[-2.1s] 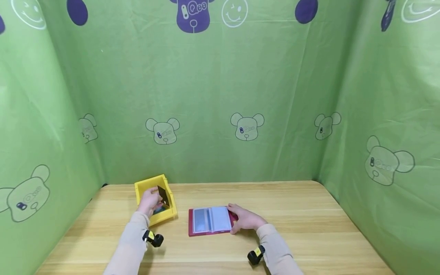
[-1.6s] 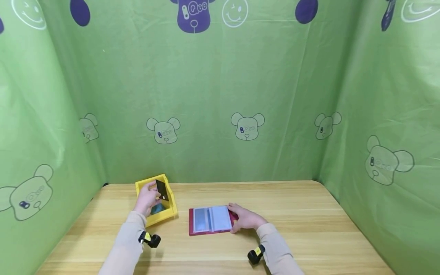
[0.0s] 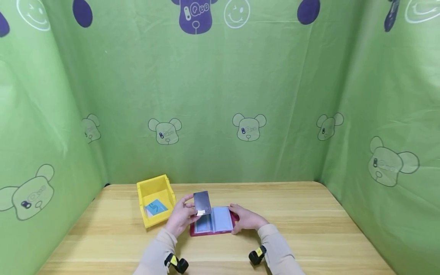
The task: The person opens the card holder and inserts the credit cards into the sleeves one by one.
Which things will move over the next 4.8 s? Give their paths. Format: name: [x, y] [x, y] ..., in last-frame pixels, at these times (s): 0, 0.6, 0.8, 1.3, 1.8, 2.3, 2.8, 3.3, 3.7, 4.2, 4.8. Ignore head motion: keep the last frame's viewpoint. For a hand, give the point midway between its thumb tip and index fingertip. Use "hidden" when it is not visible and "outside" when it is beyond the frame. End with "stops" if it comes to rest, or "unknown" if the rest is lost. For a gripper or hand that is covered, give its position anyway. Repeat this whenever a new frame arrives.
black credit card: [202, 203] [213, 212] [214, 213] [216, 212] [221, 210] [220, 215] [218, 216] [218, 217] [216, 216] [214, 218] [211, 219]
left hand: [206, 202] [216, 209] [218, 210] [217, 207] [210, 208] [210, 219] stops
right hand: [240, 217] [234, 203] [233, 206] [234, 206] [238, 204] [237, 208] [234, 211] [234, 211] [232, 213] [228, 216] [228, 215]

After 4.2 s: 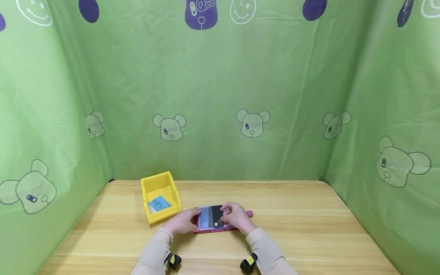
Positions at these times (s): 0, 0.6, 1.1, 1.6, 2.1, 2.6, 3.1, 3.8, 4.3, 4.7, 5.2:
black credit card: [217, 216] [214, 217] [209, 217] stops
left hand: [212, 219] [212, 219] [211, 219] [211, 218] [211, 218] [211, 218] [211, 218] [208, 204] [181, 183] [175, 184] [175, 184]
right hand: [231, 214] [231, 213] [227, 214] [224, 215] [232, 209] [241, 208] [243, 215] unknown

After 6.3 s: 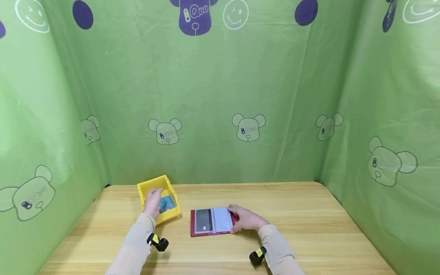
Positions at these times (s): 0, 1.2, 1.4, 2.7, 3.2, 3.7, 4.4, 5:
teal credit card: [167, 203] [166, 202] [166, 200] [173, 186] [194, 195] [205, 209] [207, 215] [208, 216]
left hand: [171, 188] [172, 197] [171, 195] [178, 184] [198, 191] [209, 203] [212, 209] [212, 210]

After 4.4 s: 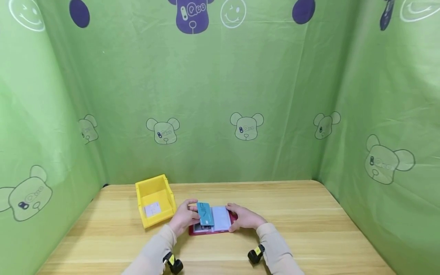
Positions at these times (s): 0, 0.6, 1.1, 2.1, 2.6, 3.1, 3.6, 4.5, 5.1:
teal credit card: [206, 214] [206, 216] [205, 215] [207, 217] [210, 218] [209, 218] [209, 217] [214, 217] [218, 217]
left hand: [210, 208] [210, 209] [209, 209] [212, 210] [215, 210] [214, 209] [214, 209] [218, 211] [222, 212]

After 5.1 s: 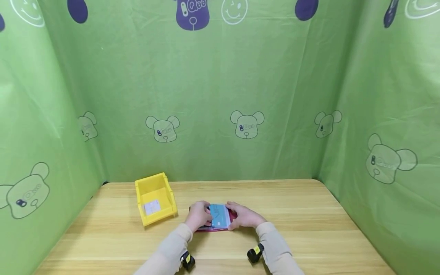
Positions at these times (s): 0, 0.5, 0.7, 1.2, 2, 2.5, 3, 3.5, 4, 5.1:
teal credit card: [218, 215] [219, 216] [219, 216] [220, 217] [221, 208] [206, 215] [201, 217] stops
left hand: [222, 211] [223, 212] [224, 212] [226, 214] [233, 213] [215, 212] [207, 217] [205, 216] [195, 197] [168, 187]

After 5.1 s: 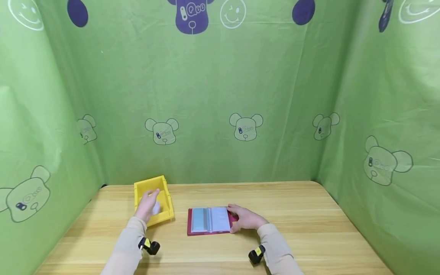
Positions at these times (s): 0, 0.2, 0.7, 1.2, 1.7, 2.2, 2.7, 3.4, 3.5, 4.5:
white patterned credit card: [155, 208] [157, 207] [161, 205] [161, 202] [163, 203] [162, 201] [160, 196] [166, 190] [169, 190] [199, 206]
left hand: [167, 189] [166, 189] [166, 189] [166, 190] [170, 194] [168, 195] [164, 190] [169, 185] [173, 185] [203, 200]

